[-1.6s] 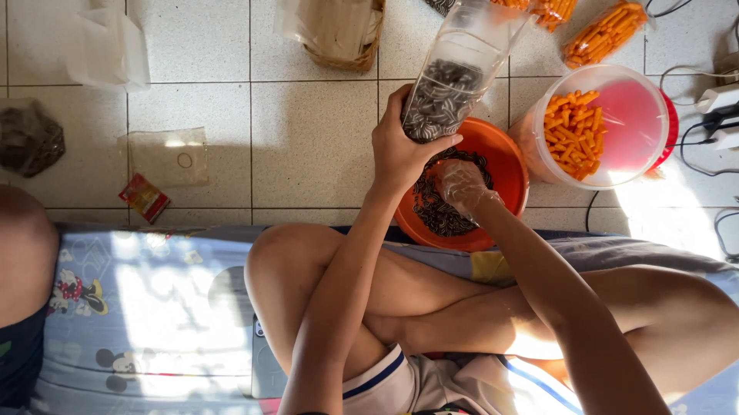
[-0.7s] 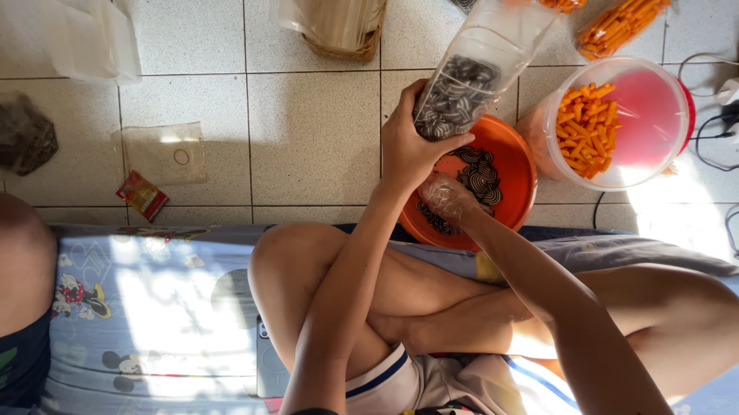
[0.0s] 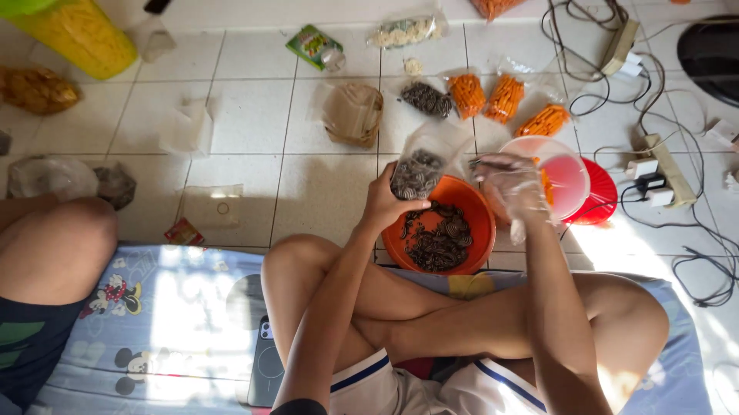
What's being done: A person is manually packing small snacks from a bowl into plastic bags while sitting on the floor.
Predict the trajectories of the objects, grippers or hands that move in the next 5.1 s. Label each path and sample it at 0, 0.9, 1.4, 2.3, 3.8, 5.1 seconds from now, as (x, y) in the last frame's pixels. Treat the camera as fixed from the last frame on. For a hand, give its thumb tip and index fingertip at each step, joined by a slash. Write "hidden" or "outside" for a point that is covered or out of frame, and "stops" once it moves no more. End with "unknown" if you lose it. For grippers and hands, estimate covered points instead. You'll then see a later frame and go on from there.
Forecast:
clear plastic bag of dark spiral snacks: (425, 163) (440, 165) (449, 173) (410, 138) (424, 129) (433, 178)
dark spiral snack piece: (487, 165) (506, 143) hidden hidden hidden hidden
left hand: (431, 206)/(407, 163) (438, 202)/(421, 159) (439, 201)/(426, 161) (421, 176)/(390, 142) (427, 165)/(399, 131) (432, 221)/(423, 177)
right hand: (468, 172)/(473, 157) (497, 147)/(494, 140) (483, 148)/(463, 143) (411, 242)/(411, 241) (412, 223)/(412, 228) (467, 153)/(467, 148)

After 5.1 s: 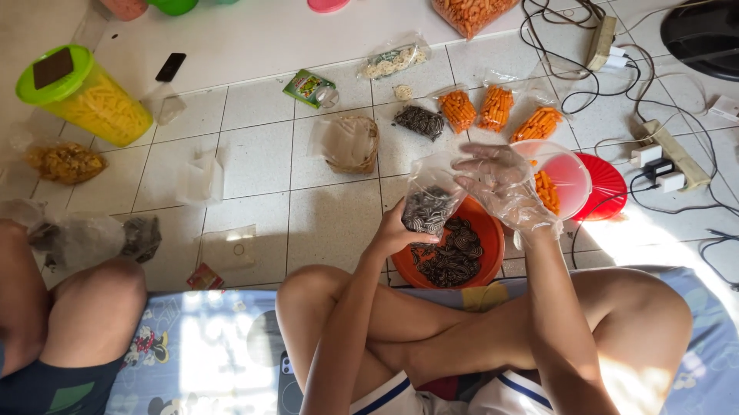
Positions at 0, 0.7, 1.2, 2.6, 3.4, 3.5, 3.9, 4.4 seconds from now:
clear plastic bag of dark spiral snacks: (432, 201) (440, 189) (443, 186) (449, 187) (432, 193) (431, 195) (394, 165) (398, 158)
left hand: (436, 242)/(422, 200) (443, 231)/(427, 182) (439, 227)/(417, 175) (436, 234)/(416, 178) (442, 244)/(435, 192) (445, 240)/(437, 192) (417, 190)/(388, 170) (413, 180)/(381, 159)
right hand: (456, 176)/(455, 171) (456, 174)/(457, 172) (462, 173)/(456, 173) (467, 171)/(462, 171) (455, 171)/(451, 176) (448, 167)/(452, 163) (453, 193)/(451, 188) (435, 257)/(427, 242)

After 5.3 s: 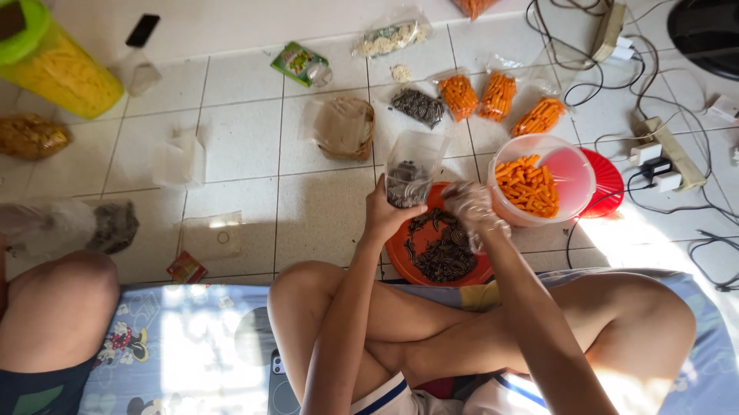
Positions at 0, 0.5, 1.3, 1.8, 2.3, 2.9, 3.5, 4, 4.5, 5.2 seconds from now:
clear plastic bag of dark spiral snacks: (411, 173) (430, 213) (435, 183) (407, 154) (417, 148) (412, 157) (429, 187) (435, 193) (395, 153) (421, 157)
left hand: (428, 211)/(401, 176) (433, 245)/(422, 202) (438, 213)/(421, 178) (423, 184)/(391, 158) (424, 180)/(394, 152) (422, 191)/(390, 161) (427, 225)/(406, 184) (428, 235)/(415, 193) (410, 184)/(379, 160) (425, 191)/(400, 155)
right hand: (444, 205)/(438, 198) (467, 193)/(454, 188) (488, 147)/(481, 135) (417, 217)/(415, 216) (412, 254)/(412, 251) (419, 245)/(418, 240) (486, 173)/(494, 159) (445, 163)/(444, 161) (440, 224)/(448, 224) (438, 233)/(442, 236)

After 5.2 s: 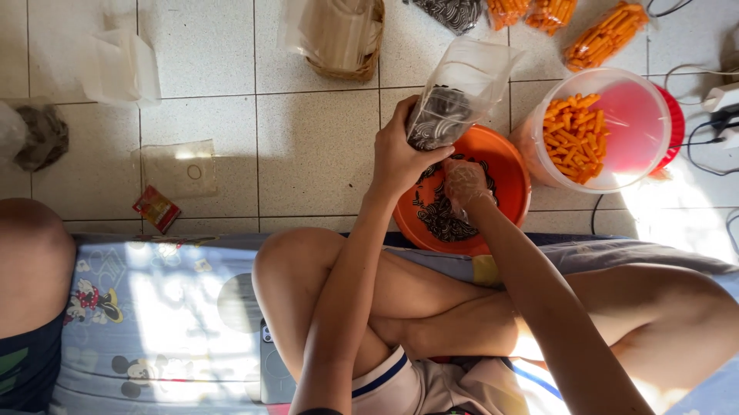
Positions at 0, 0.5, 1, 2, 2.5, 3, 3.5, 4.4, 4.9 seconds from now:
clear plastic bag of dark spiral snacks: (453, 101) (471, 136) (447, 141) (432, 132) (404, 101) (430, 81) (431, 86) (438, 98) (462, 147)
dark spiral snack piece: hidden hidden hidden hidden hidden hidden hidden (444, 174) (533, 183)
left hand: (452, 151)/(423, 96) (462, 193)/(443, 132) (441, 170)/(415, 123) (446, 162)/(404, 120) (436, 138)/(386, 106) (444, 124)/(395, 84) (442, 128)/(394, 89) (453, 145)/(408, 95) (453, 181)/(422, 129)
right hand: (450, 181)/(454, 185) (577, 138)/(593, 129) (461, 209)/(451, 204) (449, 157)/(427, 156) (463, 165)/(459, 159) (441, 164)/(442, 159) (440, 170)/(444, 160) (448, 181)/(448, 177) (571, 189)/(551, 176)

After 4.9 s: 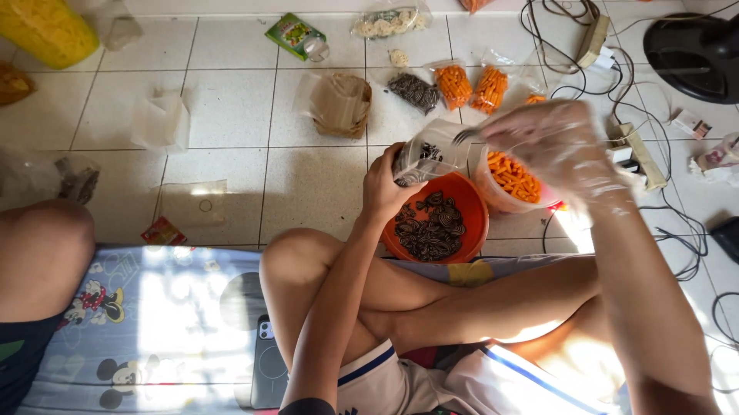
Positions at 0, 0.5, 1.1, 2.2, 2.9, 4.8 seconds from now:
clear plastic bag of dark spiral snacks: (430, 154) (423, 159) (416, 162) (414, 120) (414, 126) (419, 127)
left hand: (425, 181)/(401, 142) (418, 179)/(401, 142) (418, 179)/(398, 144) (423, 149)/(391, 122) (427, 161)/(395, 129) (429, 162)/(402, 130)
right hand: (487, 136)/(475, 129) (423, 149)/(418, 150) (424, 147)/(425, 154) (427, 210)/(431, 209) (446, 195)/(445, 200) (425, 227)/(426, 235)

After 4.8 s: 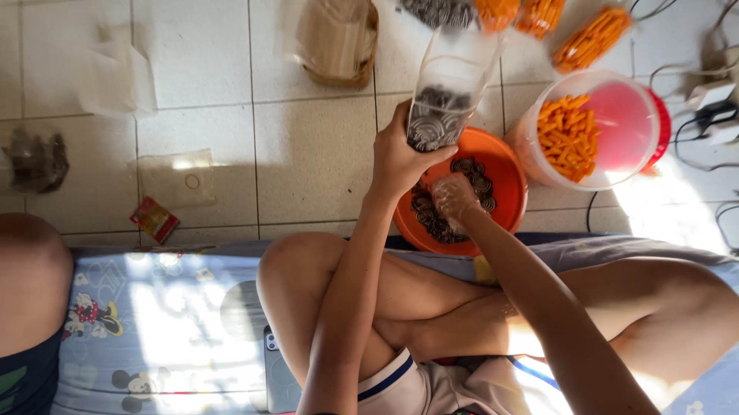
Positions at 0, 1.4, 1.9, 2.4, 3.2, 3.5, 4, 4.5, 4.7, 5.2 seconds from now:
clear plastic bag of dark spiral snacks: (447, 98) (424, 110) (454, 100) (462, 139) (447, 154) (448, 151) (439, 142) (445, 113) (447, 111) (438, 113)
left hand: (458, 149)/(422, 101) (444, 153)/(401, 113) (459, 149)/(427, 99) (457, 178)/(426, 127) (436, 170)/(425, 132) (436, 173)/(424, 133) (440, 174)/(411, 126) (456, 150)/(414, 110) (454, 149)/(416, 107) (448, 152)/(409, 110)
right hand: (446, 196)/(448, 207) (448, 194)/(455, 194) (435, 195)/(436, 202) (575, 135)/(589, 128) (461, 188)/(469, 186) (461, 173)/(460, 169) (467, 148)/(459, 145) (439, 205)/(440, 192) (432, 208)/(412, 187) (445, 221)/(433, 198)

